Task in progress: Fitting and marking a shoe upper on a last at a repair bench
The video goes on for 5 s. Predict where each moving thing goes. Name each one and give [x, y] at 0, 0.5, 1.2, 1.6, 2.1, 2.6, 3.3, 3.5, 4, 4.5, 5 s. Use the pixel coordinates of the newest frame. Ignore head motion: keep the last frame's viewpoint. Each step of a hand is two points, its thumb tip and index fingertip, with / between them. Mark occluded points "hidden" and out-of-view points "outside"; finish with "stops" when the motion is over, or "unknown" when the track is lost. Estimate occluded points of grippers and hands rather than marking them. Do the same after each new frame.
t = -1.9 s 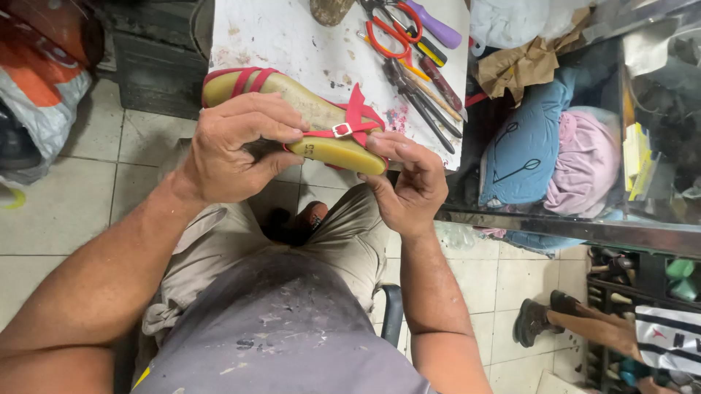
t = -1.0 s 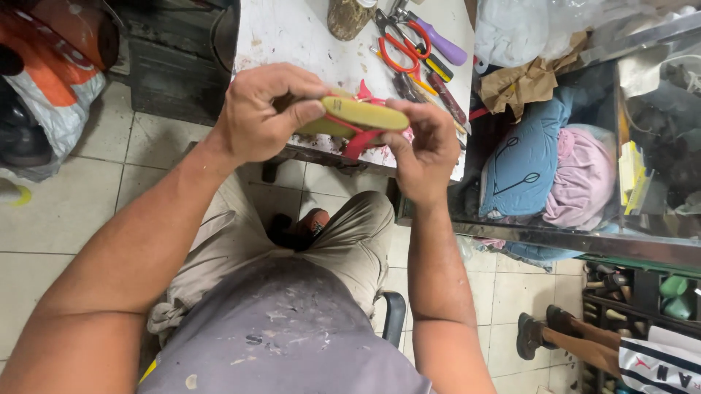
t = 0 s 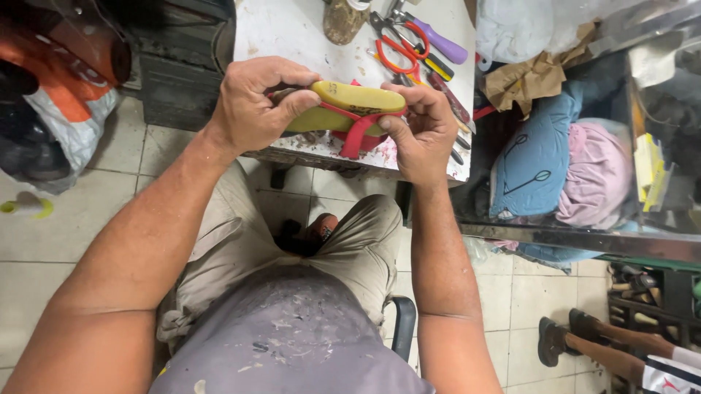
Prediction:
yellow shoe last with red sandal: [334, 108] [335, 108] [336, 110] [338, 115] [313, 126] [317, 124] [314, 121] [327, 111] [332, 109] [345, 101] [346, 96]
left hand: [318, 96]/[314, 79] [321, 96]/[313, 83] [313, 92]/[307, 94] [313, 103]/[307, 98] [315, 158]/[313, 158] [312, 156]/[307, 152] [321, 141]/[309, 131] [320, 107]/[307, 99] [320, 99]/[301, 95] [334, 98]/[311, 91] [331, 110]/[318, 84]
right hand: [381, 118]/[403, 96] [383, 118]/[403, 94] [369, 144]/[393, 89] [350, 140]/[381, 101] [349, 172]/[389, 147] [349, 173]/[388, 138] [346, 161]/[374, 126] [354, 135]/[396, 80] [356, 129]/[382, 89] [391, 113]/[386, 81] [399, 111]/[390, 86]

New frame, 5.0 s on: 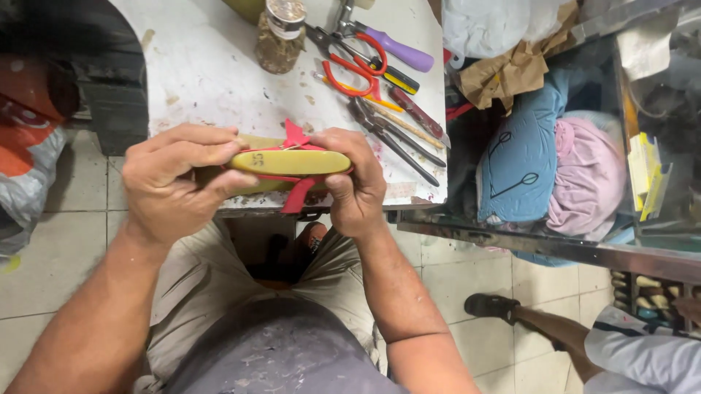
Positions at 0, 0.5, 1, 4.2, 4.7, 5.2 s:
yellow shoe last with red sandal: [272, 164] [269, 169] [267, 170] hidden hidden [379, 122]
left hand: [259, 178]/[237, 152] [245, 179]/[215, 156] [237, 176]/[206, 152] unknown
right hand: [335, 179]/[324, 143] [336, 181]/[327, 143] [330, 182]/[327, 144] outside outside unknown

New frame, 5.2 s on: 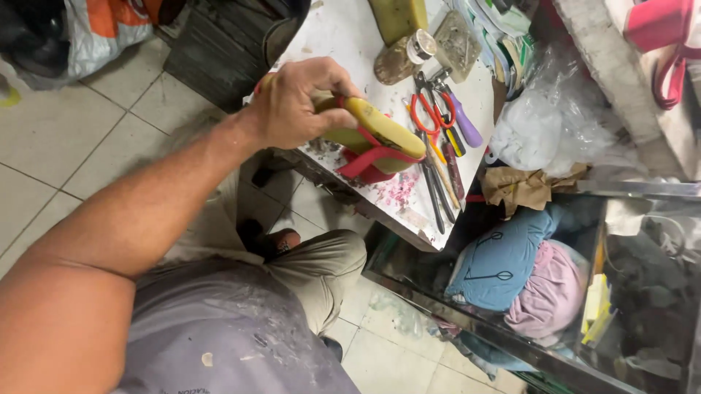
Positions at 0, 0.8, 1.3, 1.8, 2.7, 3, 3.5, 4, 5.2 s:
yellow shoe last with red sandal: [356, 129] [268, 143] [297, 147] [296, 148] [301, 148] [302, 147] [303, 149] [296, 147] [297, 147]
black metal lasting pliers: [434, 186] [434, 186] [434, 186] [434, 186] [434, 186] [434, 186] [376, 163] [304, 130] [271, 114]
left hand: [357, 120]/[350, 99] [296, 148]/[250, 94] [318, 153]/[277, 102] [318, 155]/[279, 107] [317, 148]/[281, 109] [314, 149]/[275, 110] [310, 142]/[277, 106] [317, 149]/[273, 103] [315, 151]/[270, 75]

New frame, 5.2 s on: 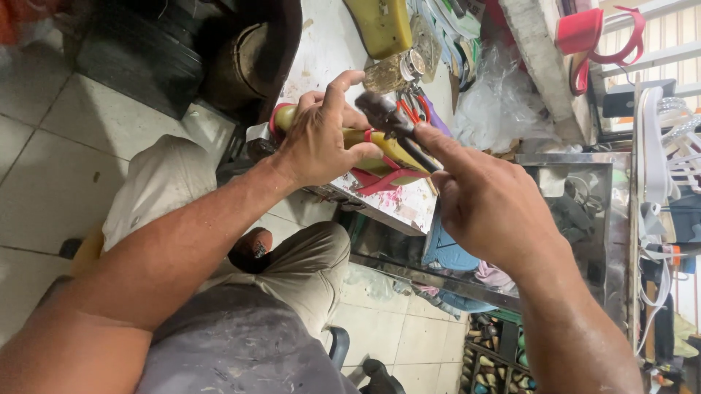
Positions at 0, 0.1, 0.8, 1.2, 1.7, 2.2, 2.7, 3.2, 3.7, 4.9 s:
yellow shoe last with red sandal: [367, 149] [366, 147] [370, 148] [376, 149] [383, 153] [380, 156] [381, 153] [366, 168] [343, 166] [308, 170]
black metal lasting pliers: [396, 129] [395, 121] [456, 123] [475, 130] [470, 140] stops
left hand: [382, 156]/[361, 76] [382, 155]/[362, 76] [383, 155]/[362, 76] [379, 153]/[363, 87] [385, 151]/[366, 91] [382, 152]/[372, 103] [393, 177]/[398, 128] [369, 192]/[377, 130] [334, 200]/[316, 192] [294, 196]/[288, 200]
right hand: [450, 183]/[416, 129] [445, 178]/[418, 128] [482, 178]/[471, 127] [476, 165]/[473, 131] [460, 145]/[465, 117] [405, 170]/[427, 152] [406, 175]/[434, 153] [381, 206]/[399, 188] [358, 247]/[384, 198] [324, 207]/[325, 196]

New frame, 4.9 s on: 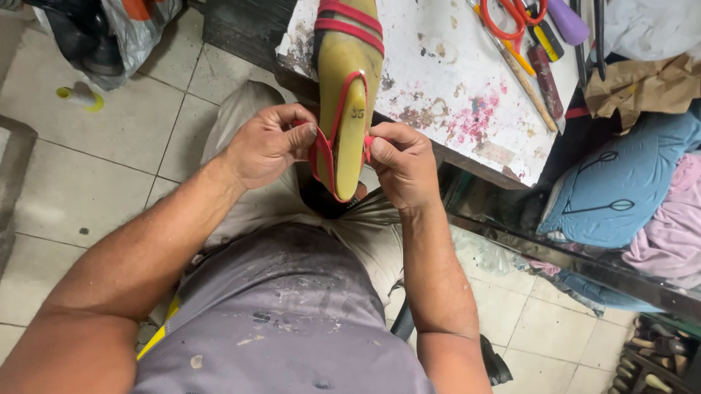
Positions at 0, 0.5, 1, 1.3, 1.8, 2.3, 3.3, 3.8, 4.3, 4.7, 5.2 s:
yellow shoe last with red sandal: [345, 96] [348, 94] [347, 95] [349, 92] [351, 82] [358, 76] [387, 33] [418, 45] [403, 46] [405, 42] [427, 18]
left hand: [323, 126]/[320, 132] [325, 126]/[321, 135] [321, 121]/[318, 133] [321, 119]/[317, 132] [332, 123]/[329, 132] [340, 118]/[340, 127] [418, 80]/[384, 89] [393, 88]/outside [400, 87]/outside [400, 83]/outside [417, 54]/outside
right hand: [369, 143]/[372, 131] [375, 140]/[379, 131] [372, 138]/[376, 130] [372, 139]/[377, 129] [383, 130]/[395, 129] [333, 177]/[401, 124] [422, 89]/[451, 44] [419, 101]/[447, 47] [407, 94]/[457, 42] [407, 88]/[462, 35] [415, 68]/[478, 11]

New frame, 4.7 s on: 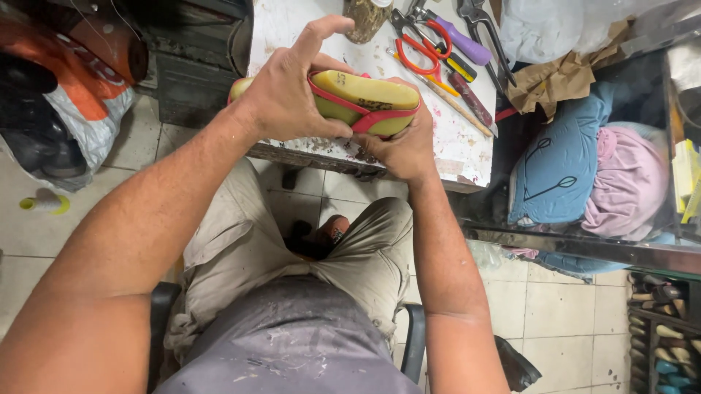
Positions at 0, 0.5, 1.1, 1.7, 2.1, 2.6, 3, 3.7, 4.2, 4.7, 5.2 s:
yellow shoe last with red sandal: [340, 101] [352, 78] [352, 65] [350, 60] [345, 53] [339, 51] [332, 50] [338, 55] [346, 57] stops
left hand: [344, 134]/[350, 28] [351, 108]/[350, 31] [360, 87]/[349, 22] [363, 84]/[362, 26] [368, 74]/[352, 48] [368, 67]/[352, 15] [365, 73]/[348, 22] [368, 70]/[358, 36] [371, 70]/[348, 51] [370, 75]/[342, 0] [363, 81]/[350, 30]
right hand: [352, 135]/[385, 83] [354, 118]/[392, 64] [355, 106]/[395, 42] [360, 108]/[424, 58] [360, 104]/[393, 86] [352, 93]/[375, 80] [351, 91]/[355, 96] [352, 90]/[351, 100] [339, 124]/[352, 98] [367, 93]/[392, 62] [358, 92]/[454, 31]

